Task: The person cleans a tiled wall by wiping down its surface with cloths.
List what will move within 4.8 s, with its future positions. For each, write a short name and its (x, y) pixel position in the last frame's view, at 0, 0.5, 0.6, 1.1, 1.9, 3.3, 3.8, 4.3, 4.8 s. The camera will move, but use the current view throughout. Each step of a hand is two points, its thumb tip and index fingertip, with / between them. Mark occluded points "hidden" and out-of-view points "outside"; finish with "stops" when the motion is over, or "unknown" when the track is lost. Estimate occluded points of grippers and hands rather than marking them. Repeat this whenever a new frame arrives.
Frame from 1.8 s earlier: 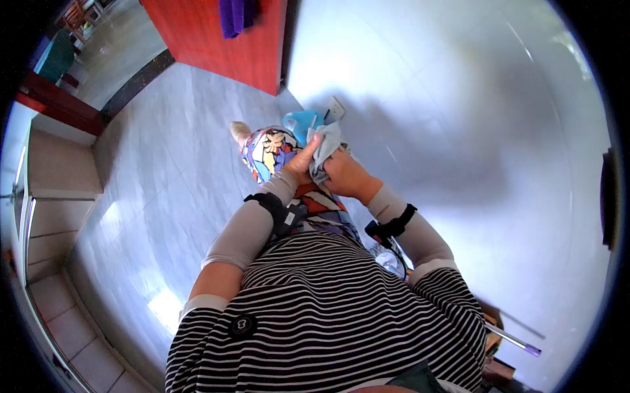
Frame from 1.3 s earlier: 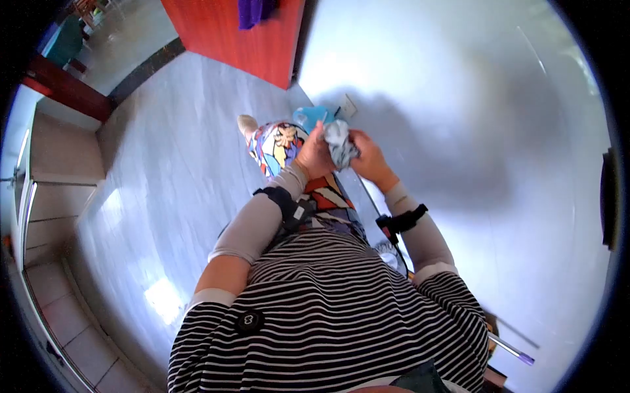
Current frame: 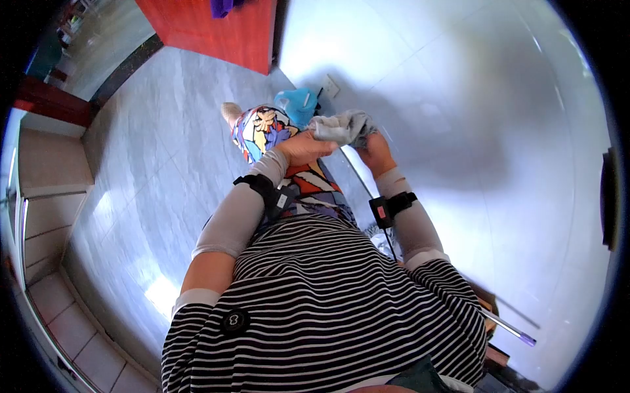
light blue-grey cloth: (345, 128) (384, 109) (358, 118) (333, 122) (338, 124) (347, 131) (345, 134) (347, 139) (388, 116)
beige cloth: hidden (337, 136) hidden hidden hidden hidden (333, 166) (336, 151) (338, 137)
left hand: (332, 137)/(341, 129) (341, 135)/(349, 137) (335, 127)/(344, 127) (324, 113)/(324, 118) (312, 109)/(325, 110) (326, 113)/(334, 118) (337, 140)/(341, 122) (342, 140)/(343, 128) (338, 129)/(339, 124)
right hand: (361, 126)/(354, 121) (397, 113)/(385, 102) (378, 115)/(366, 105) (349, 124)/(356, 104) (392, 124)/(387, 123) (367, 137)/(363, 128) (350, 136)/(365, 121) (358, 139)/(356, 132) (390, 124)/(392, 109)

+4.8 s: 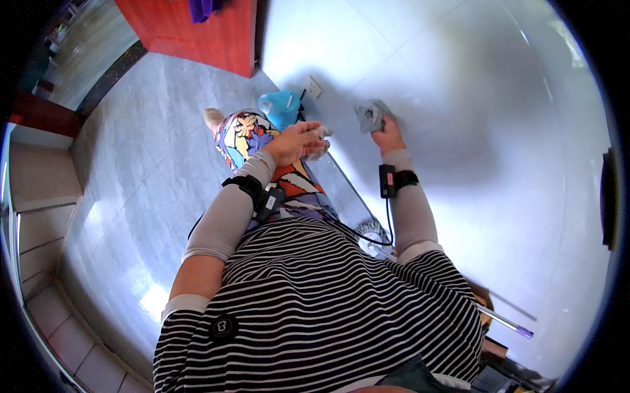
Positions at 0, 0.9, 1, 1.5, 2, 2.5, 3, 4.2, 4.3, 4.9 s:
light blue-grey cloth: (371, 116) (382, 110) (423, 79) (393, 145) (527, 122) (406, 139) (516, 92) (508, 22) (476, 18) (452, 140)
right hand: (373, 124)/(375, 108) (398, 107)/(393, 101) (445, 86)/(437, 76) (408, 147)/(403, 142) (524, 138)/(525, 126) (421, 142)/(415, 135) (531, 112)/(529, 96) (535, 55)/(527, 36) (504, 40)/(492, 24) (473, 152)/(465, 141)

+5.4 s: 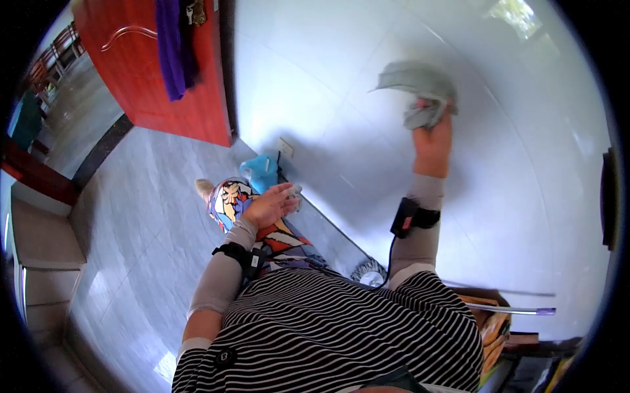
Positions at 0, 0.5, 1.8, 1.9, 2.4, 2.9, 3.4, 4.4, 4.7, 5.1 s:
light blue-grey cloth: (421, 88) (420, 191) (334, 181) (315, 186) (281, 196) (279, 204) (278, 186) (372, 12) (328, 76) (293, 8)
beige cloth: (294, 195) (295, 195) (292, 194) (294, 194) (304, 192) (305, 197) (483, 137) (507, 181) stops
left hand: (287, 190)/(293, 184) (284, 190)/(292, 184) (283, 188)/(292, 185) (286, 189)/(294, 185) (277, 195)/(288, 192) (273, 197)/(289, 195) (272, 174)/(287, 174) (361, 29)/outside (325, 87)/(331, 64) outside
right hand: (451, 101)/(439, 91) (437, 193)/(430, 185) (350, 164)/(341, 163) (331, 173)/(321, 172) (305, 183)/(299, 178) (301, 193)/(296, 185) (496, 156)/(506, 155) (500, 177)/(516, 178) stops

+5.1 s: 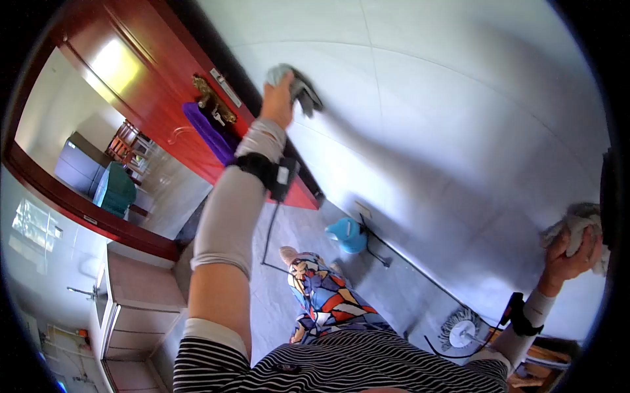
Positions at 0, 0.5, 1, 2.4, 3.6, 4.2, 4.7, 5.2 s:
light blue-grey cloth: (293, 86) (289, 40) (326, 40) outside outside hidden (548, 76) hidden
beige cloth: (581, 232) (576, 230) (583, 233) (591, 240) stops
left hand: (288, 72)/(286, 72) (302, 50)/(281, 29) (323, 64)/(317, 16) unknown

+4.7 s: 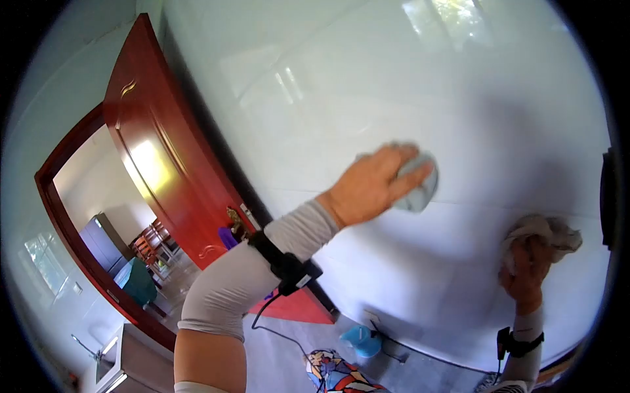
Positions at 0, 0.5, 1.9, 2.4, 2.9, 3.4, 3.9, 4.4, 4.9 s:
light blue-grey cloth: (413, 181) (306, 80) (429, 63) (402, 194) (388, 36) (445, 202) (365, 40) (472, 183) (315, 90)
left hand: (394, 184)/(429, 165) (316, 76)/(305, 64) (413, 81)/(420, 42) (403, 208)/(426, 202) (388, 39)/outside (442, 206)/(469, 202) (373, 41)/(368, 12) (460, 181)/(487, 169) (309, 103)/(309, 68)

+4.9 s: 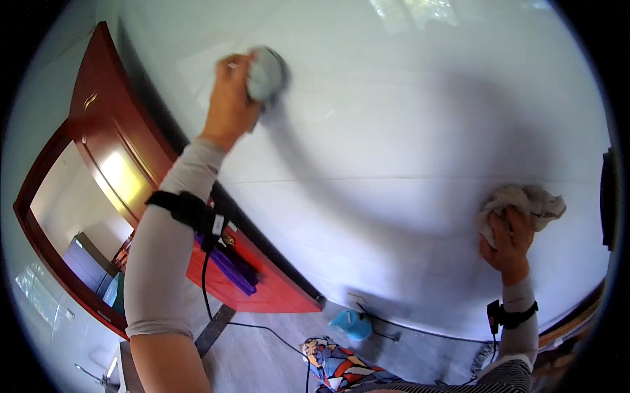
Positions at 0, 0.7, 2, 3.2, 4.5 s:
light blue-grey cloth: (264, 77) (330, 183) (235, 124) (265, 172) (324, 188)
left hand: (259, 90)/(256, 55) (325, 187)/(344, 175) (237, 128)/(225, 110) (269, 173)/(251, 158) (319, 203)/(317, 177)

